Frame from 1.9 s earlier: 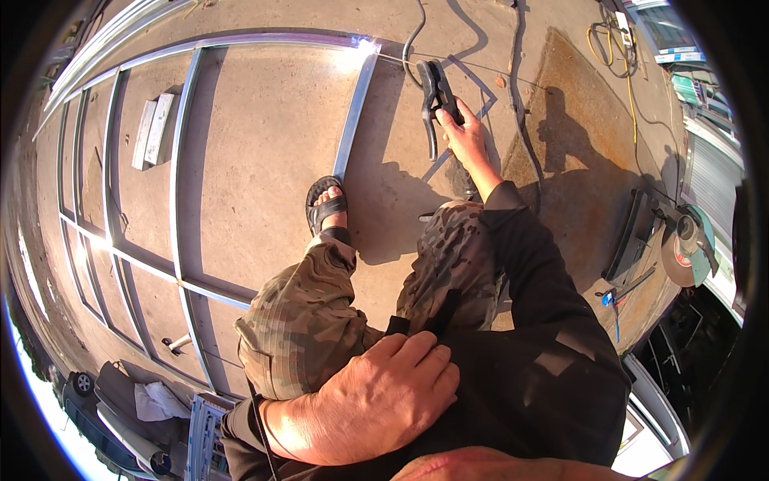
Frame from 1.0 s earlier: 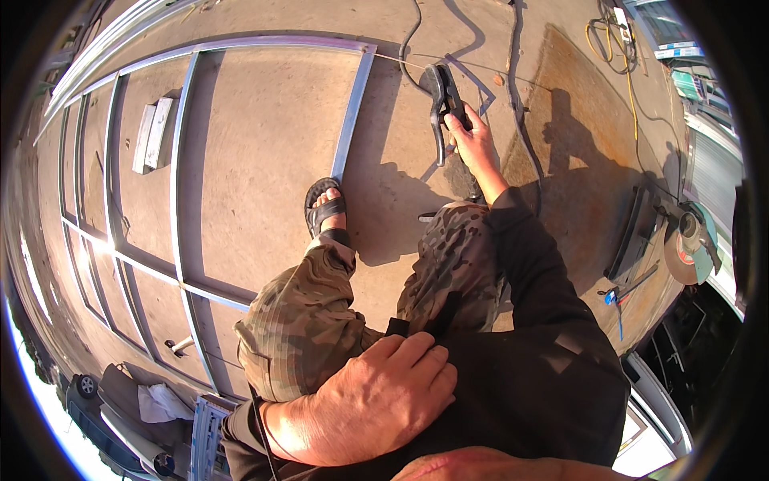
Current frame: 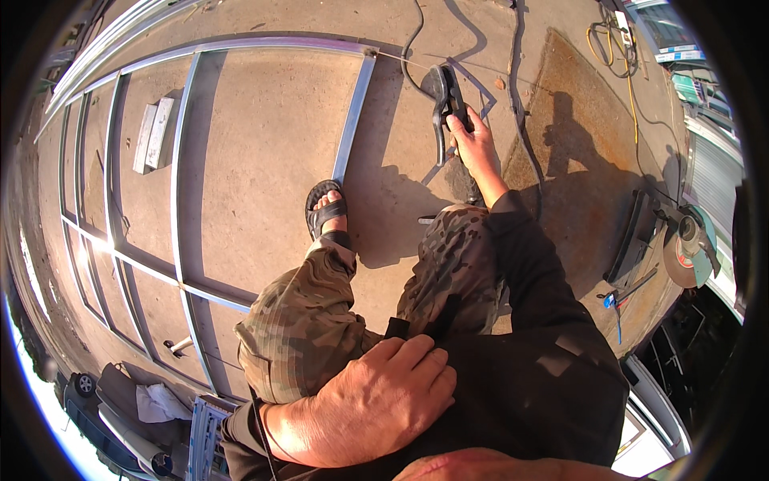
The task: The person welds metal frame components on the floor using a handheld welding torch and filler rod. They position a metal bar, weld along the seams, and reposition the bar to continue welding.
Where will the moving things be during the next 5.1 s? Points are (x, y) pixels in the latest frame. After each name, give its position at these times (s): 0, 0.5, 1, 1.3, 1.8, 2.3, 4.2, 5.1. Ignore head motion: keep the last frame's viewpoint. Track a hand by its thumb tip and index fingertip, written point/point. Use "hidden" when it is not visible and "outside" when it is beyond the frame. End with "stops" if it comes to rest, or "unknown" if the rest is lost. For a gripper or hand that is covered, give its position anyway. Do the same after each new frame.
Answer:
black welding electrode holder with rod and cable: (452, 106) (449, 106) (437, 103) (310, 179) (346, 276) (357, 301) (407, 235) (203, 33)
right hand: (449, 117)/(449, 111) (447, 118)/(447, 112) (437, 99)/(435, 86) (306, 194)/(303, 164) (354, 288)/(343, 263) (376, 310)/(356, 295) (411, 208)/(399, 213) (196, 36)/(208, 35)

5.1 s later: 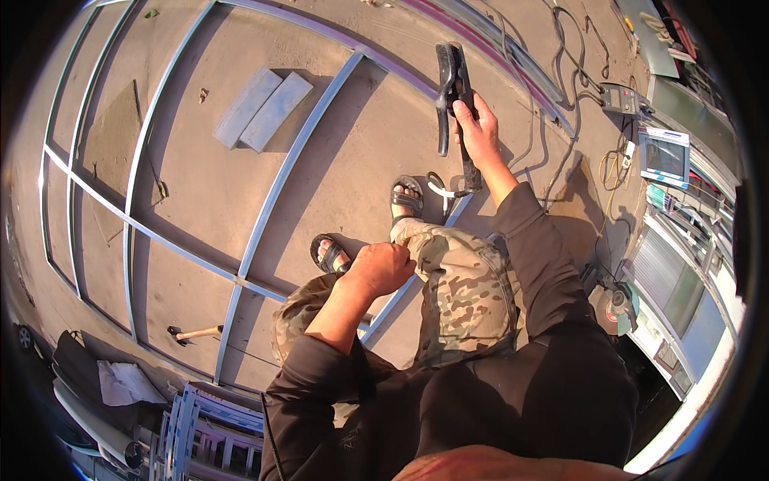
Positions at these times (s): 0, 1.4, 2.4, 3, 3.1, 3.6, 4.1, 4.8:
black welding electrode holder with rod and cable: (458, 102) (420, 105) (426, 109) (427, 106) (426, 107) (424, 108) (419, 100) (428, 99)
left hand: (413, 263)/(399, 266) (293, 173)/(279, 173) stops
right hand: (456, 102)/(454, 101) (418, 109)/(418, 112) (424, 115)/(423, 109) (425, 113)/(424, 107) (424, 115)/(423, 109) (423, 115)/(422, 111) (417, 108)/(418, 98) (427, 105)/(426, 97)

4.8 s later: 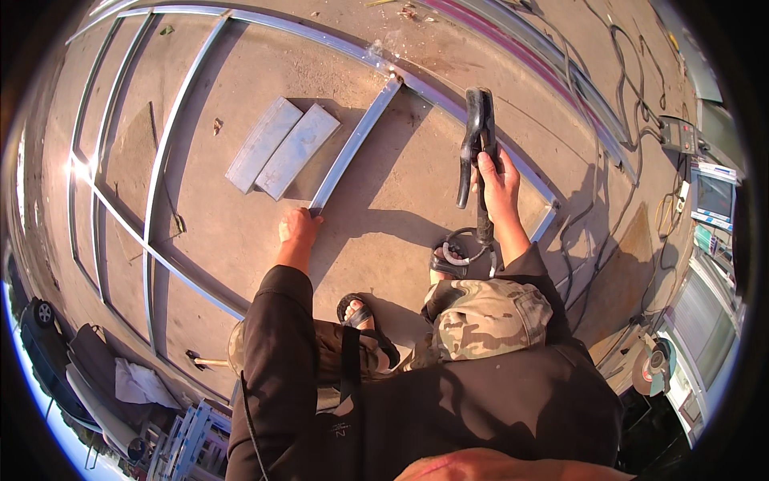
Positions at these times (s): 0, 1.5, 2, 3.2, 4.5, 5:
black welding electrode holder with rod and cable: (482, 144) (234, 22) (241, 31) (251, 38) outside outside
left hand: (322, 219)/(307, 217) (253, 210)/(262, 224) (230, 247)/(245, 232) (254, 271)/(259, 262) (27, 176)/(40, 189) (69, 133)/(76, 144)
right hand: (481, 153)/(480, 141) (223, 22)/(235, 26) (231, 33)/(244, 34) (243, 39)/(253, 42) unknown

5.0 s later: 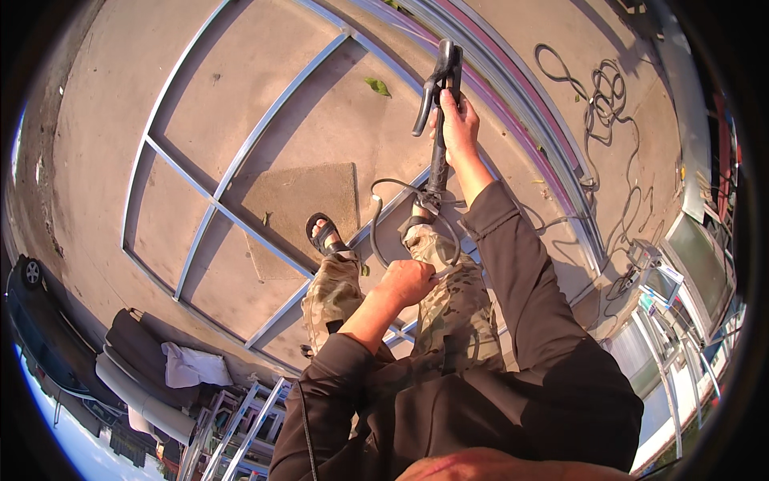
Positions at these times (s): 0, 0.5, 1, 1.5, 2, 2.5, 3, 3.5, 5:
black welding electrode holder with rod and cable: (445, 100) (376, 71) (370, 72) (371, 74) (371, 74) (373, 77) stops
left hand: (437, 281)/(424, 279) (390, 229)/(378, 229) (379, 233)/(379, 229) (377, 236)/(380, 231) (376, 236)/(378, 234) stops
right hand: (444, 90)/(439, 99) (371, 65)/(373, 71) (365, 67)/(369, 74) (367, 70)/(369, 74) (366, 70)/(369, 75) (370, 73)/(372, 79) stops

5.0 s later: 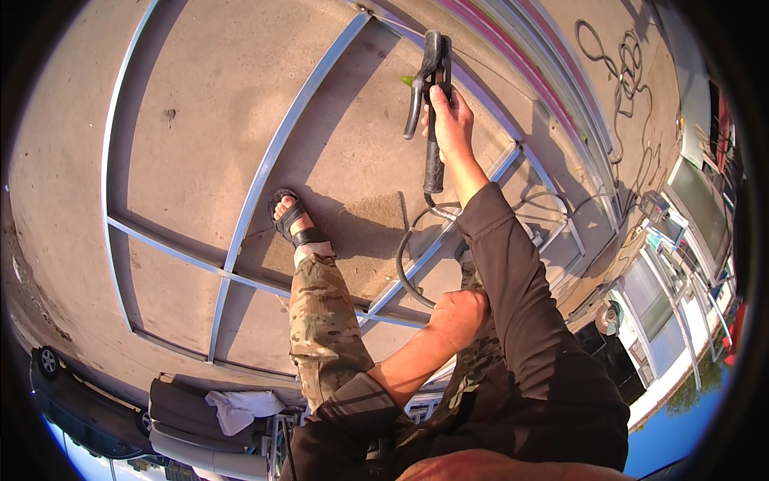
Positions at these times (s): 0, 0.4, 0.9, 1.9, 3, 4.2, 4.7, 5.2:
black welding electrode holder with rod and cable: (435, 94) (436, 94) (412, 55) outside stops
left hand: (475, 312)/(470, 308) (471, 314)/(467, 309) (469, 278)/(457, 270) (330, 121)/(328, 140) (323, 112)/(325, 132) stops
right hand: (434, 87)/(428, 94) (437, 87)/(431, 90) (423, 16)/(406, 34) outside outside outside stops

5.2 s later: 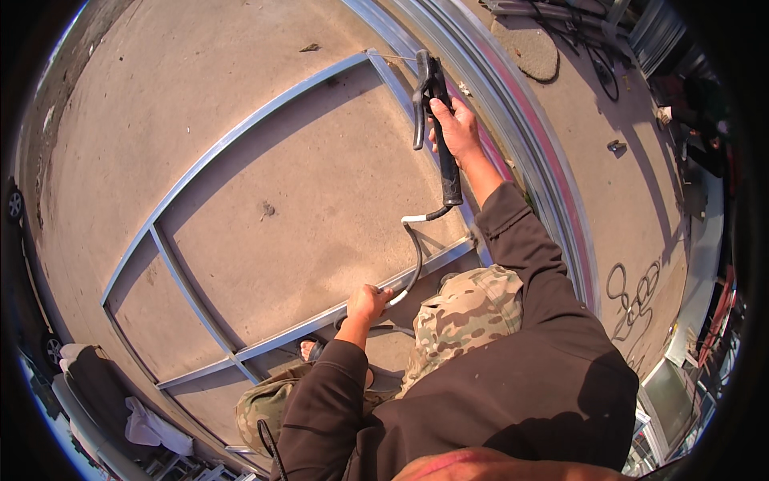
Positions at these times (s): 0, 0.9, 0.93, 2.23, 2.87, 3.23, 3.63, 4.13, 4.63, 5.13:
black welding electrode holder with rod and cable: (439, 117) (436, 113) (436, 113) (432, 114) (440, 101) (357, 101) (200, 198) (108, 237) (151, 189) (171, 185)
left hand: (391, 290)/(383, 306) (391, 291)/(383, 307) (392, 291)/(383, 307) (392, 292)/(383, 307) (396, 289)/(386, 304) (348, 301)/(338, 313) (286, 339)/(285, 339) (253, 344)/(268, 348) (262, 347)/(269, 349) (254, 322)/(256, 322)
right hand: (432, 99)/(433, 109) (428, 96)/(431, 108) (428, 95)/(431, 108) (425, 95)/(427, 109) (454, 67)/(435, 77) (353, 53)/(338, 77) (173, 177)/(189, 188) (82, 232)/(101, 227) (131, 191)/(143, 186) (159, 189)/(166, 184)

